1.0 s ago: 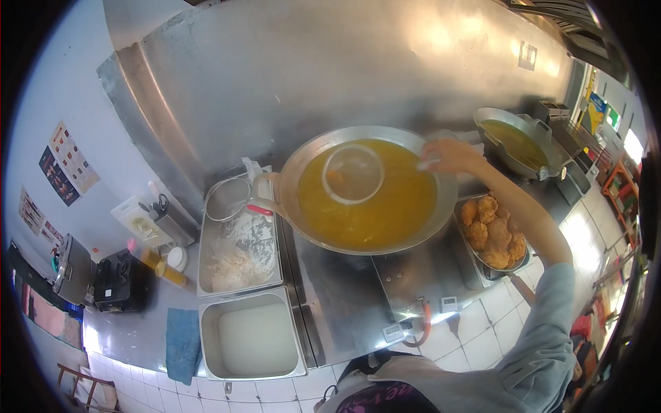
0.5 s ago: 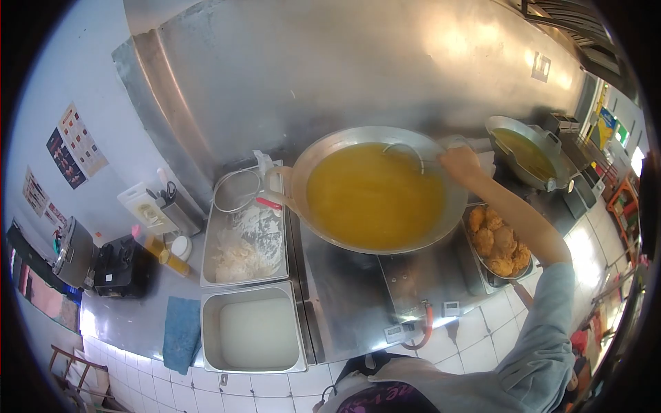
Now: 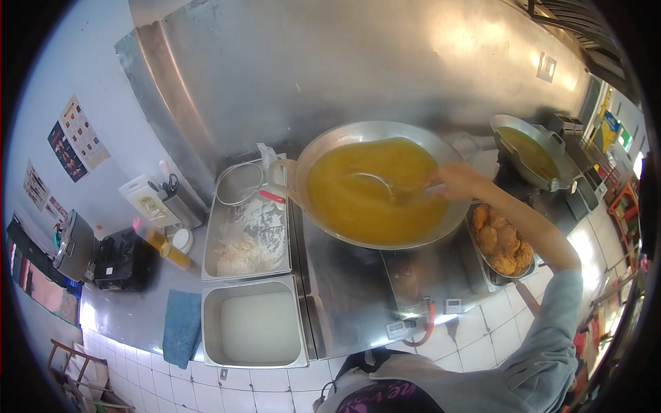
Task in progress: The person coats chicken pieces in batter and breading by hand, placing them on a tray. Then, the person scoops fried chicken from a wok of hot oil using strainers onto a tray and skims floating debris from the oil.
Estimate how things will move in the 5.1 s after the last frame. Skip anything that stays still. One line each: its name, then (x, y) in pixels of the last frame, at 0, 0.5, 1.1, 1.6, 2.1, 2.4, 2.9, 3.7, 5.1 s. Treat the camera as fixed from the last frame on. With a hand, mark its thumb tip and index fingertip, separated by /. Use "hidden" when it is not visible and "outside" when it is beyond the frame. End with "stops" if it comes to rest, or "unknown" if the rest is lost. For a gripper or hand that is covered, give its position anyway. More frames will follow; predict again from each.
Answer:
small round wire mesh skimmer: (372, 189) (385, 196) (407, 207) (428, 205) (430, 205) (431, 201) (428, 206) (529, 213) (537, 267)
large wooden-handled strainer of fried chicken: (501, 244) (501, 244) (501, 244) (500, 244) (495, 236) (495, 235) (496, 234) (497, 232) (495, 228)
left hand: (314, 380)/(323, 383) (310, 379)/(320, 382) (416, 355)/(417, 353) (554, 317)/(555, 321) (536, 323)/(537, 329) (535, 322)/(536, 331) unknown

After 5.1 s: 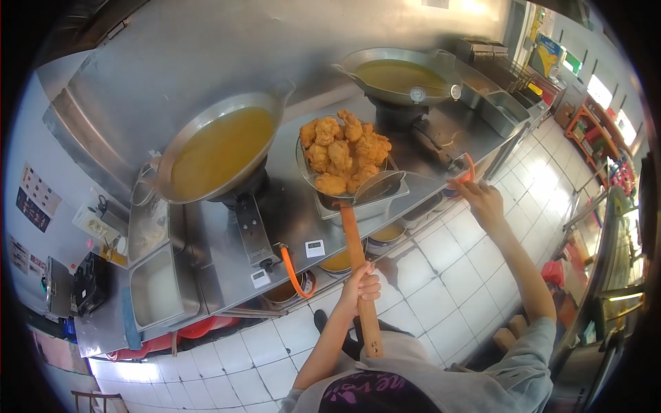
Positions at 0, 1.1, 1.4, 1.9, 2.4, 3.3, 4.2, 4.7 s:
small round wire mesh skimmer: (380, 188) (370, 132) (262, 83) (213, 125) (175, 167) (178, 153) (219, 117) (223, 116)
large wooden-handled strainer of fried chicken: (344, 160) (321, 158) (310, 156) (300, 163) (299, 161) (301, 157) (310, 159) (319, 162)
right hand: (470, 192)/(452, 176) (466, 140)/(460, 135) (322, 66)/(323, 62) (240, 127)/(239, 125) (204, 152)/(207, 150) (222, 125)/(224, 121) (268, 104)/(276, 106) (276, 103)/(286, 106)

